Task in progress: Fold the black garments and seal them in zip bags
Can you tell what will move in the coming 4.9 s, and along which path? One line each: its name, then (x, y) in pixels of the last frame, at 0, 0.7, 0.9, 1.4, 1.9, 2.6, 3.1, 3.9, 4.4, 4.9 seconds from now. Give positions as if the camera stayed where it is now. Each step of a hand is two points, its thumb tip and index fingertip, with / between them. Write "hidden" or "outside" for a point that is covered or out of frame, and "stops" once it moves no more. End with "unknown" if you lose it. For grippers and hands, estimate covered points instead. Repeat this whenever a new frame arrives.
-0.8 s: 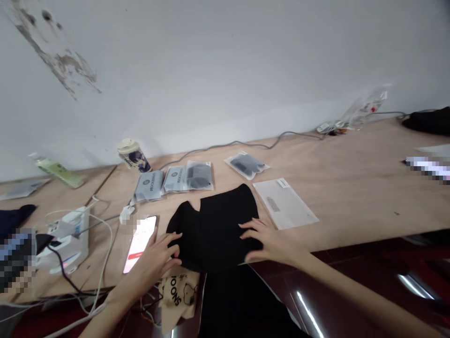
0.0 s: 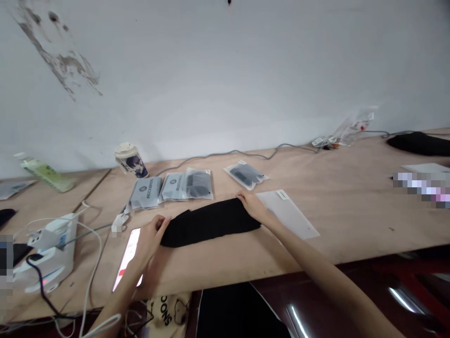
black balaclava: (210, 222) (209, 218) (210, 218) (213, 218) (226, 234) (218, 236) (215, 238) (240, 235) (242, 230) (241, 231)
left hand: (170, 218)/(167, 226) (178, 213)/(166, 220) (178, 216)/(170, 216) (177, 237)/(182, 234) (177, 230)/(176, 230) (172, 236)/(165, 236) (163, 242)/(158, 244) (225, 211)/(228, 208) (247, 249)/(242, 224) (235, 237)/(234, 232)
right hand: (239, 195)/(236, 198) (233, 208)/(233, 203) (236, 228)/(233, 214) (259, 224)/(249, 224) (256, 202)/(256, 208) (249, 215)/(249, 205) (233, 238)/(230, 225) (243, 216)/(244, 221) (253, 222)/(252, 217) (268, 240)/(273, 241)

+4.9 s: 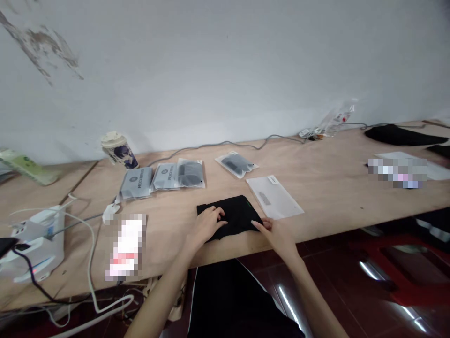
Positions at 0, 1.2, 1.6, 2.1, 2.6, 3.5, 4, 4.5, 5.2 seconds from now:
black balaclava: (231, 216) (209, 223) (209, 224) (211, 234) (216, 234) (214, 192) (216, 215) (251, 230) (239, 219)
frosted zip bag: (275, 197) (275, 197) (275, 197) (275, 197) (275, 197) (275, 197) (270, 193) (244, 207) (236, 202)
left hand: (225, 222)/(224, 217) (203, 225)/(196, 218) (200, 206)/(200, 201) (212, 218)/(209, 217) (216, 223)/(213, 214) (211, 200)/(218, 194) (208, 222)/(217, 207) (238, 237)/(253, 229) (226, 231)/(242, 213)
right hand: (255, 222)/(260, 224) (206, 243)/(210, 216) (212, 232)/(211, 223) (217, 228)/(217, 225) (216, 232)/(213, 223) (241, 190)/(244, 177) (262, 200)/(257, 199) (247, 215)/(241, 217) (256, 213)/(248, 206)

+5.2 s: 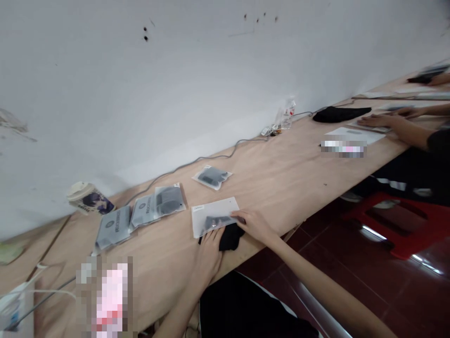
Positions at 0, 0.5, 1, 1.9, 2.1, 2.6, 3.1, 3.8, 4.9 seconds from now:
black balaclava: (224, 232) (216, 223) (225, 211) (232, 224) (232, 225) (231, 224) (226, 234) (226, 241) (185, 195)
frosted zip bag: (216, 217) (216, 216) (223, 212) (233, 226) (233, 227) (231, 224) (227, 234) (226, 240) (184, 193)
left hand: (214, 249)/(225, 226) (217, 229)/(216, 214) unknown
right hand: (237, 221)/(228, 217) (239, 218)/(227, 215) (244, 221)/(231, 217) (210, 198)/(208, 199) (206, 203)/(206, 207) (206, 202)/(206, 205) (206, 226)/(206, 215) (211, 240)/(209, 223) (222, 193)/(215, 189)

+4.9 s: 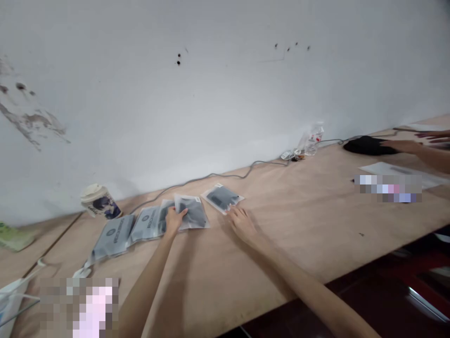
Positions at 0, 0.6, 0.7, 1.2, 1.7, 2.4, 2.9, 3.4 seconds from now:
black balaclava: (222, 197) (225, 209) (223, 219) (225, 255) (224, 276) (226, 274) (231, 274) (235, 276)
frosted zip bag: (222, 197) (225, 209) (223, 219) (225, 254) (224, 275) (226, 273) (231, 273) (234, 274)
left hand: (186, 209)/(178, 207) (213, 232)/(214, 242) (218, 236)/(220, 249) (215, 260)/(215, 269) (199, 262)/(196, 264) (202, 266)/(198, 267) (206, 262)/(202, 264) (217, 274)/(213, 275)
right hand: (232, 219)/(225, 213) (222, 225)/(218, 224) (223, 235)/(216, 230) (233, 281)/(228, 287) (232, 307)/(231, 321) (232, 307)/(228, 318) (235, 310)/(235, 328) (238, 310)/(240, 330)

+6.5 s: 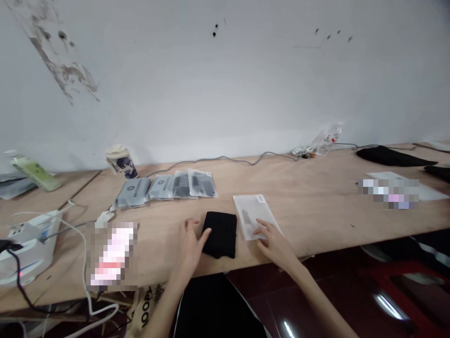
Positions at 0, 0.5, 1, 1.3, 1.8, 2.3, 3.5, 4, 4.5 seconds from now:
black balaclava: (219, 234) (201, 233) (195, 235) (194, 226) (196, 224) (195, 247) (203, 237) (200, 221) (199, 221)
left hand: (211, 232)/(204, 225) (174, 227)/(175, 223) (184, 230)/(185, 225) (146, 224)/(138, 216) (161, 215)/(161, 215) (175, 241)/(176, 233) (162, 274)/(170, 270) (169, 212)/(167, 216) (163, 212)/(155, 220)
right hand: (261, 239)/(254, 234) (244, 229)/(244, 216) (206, 244)/(211, 227) (228, 222)/(230, 212) (224, 212)/(228, 212) (217, 241)/(216, 228) (259, 265)/(247, 261) (233, 193)/(233, 197) (227, 198)/(231, 194)

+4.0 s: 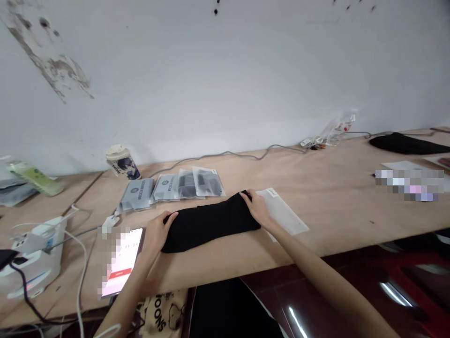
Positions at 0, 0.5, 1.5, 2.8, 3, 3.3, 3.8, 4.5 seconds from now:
black balaclava: (210, 223) (208, 222) (209, 220) (211, 220) (209, 220) (206, 222) (219, 222) (219, 219)
left hand: (176, 215)/(175, 219) (170, 215)/(162, 223) (175, 226)/(166, 225) (173, 217)/(169, 213) (168, 226)/(165, 222) (160, 234)/(155, 230) (213, 208)/(209, 194) (202, 217)/(190, 222)
right hand: (243, 192)/(243, 196) (237, 197)/(240, 193) (200, 224)/(200, 222) (183, 227)/(182, 227) (183, 242)/(180, 241) (180, 246)/(178, 245) (212, 201)/(208, 206) (226, 211)/(224, 212)

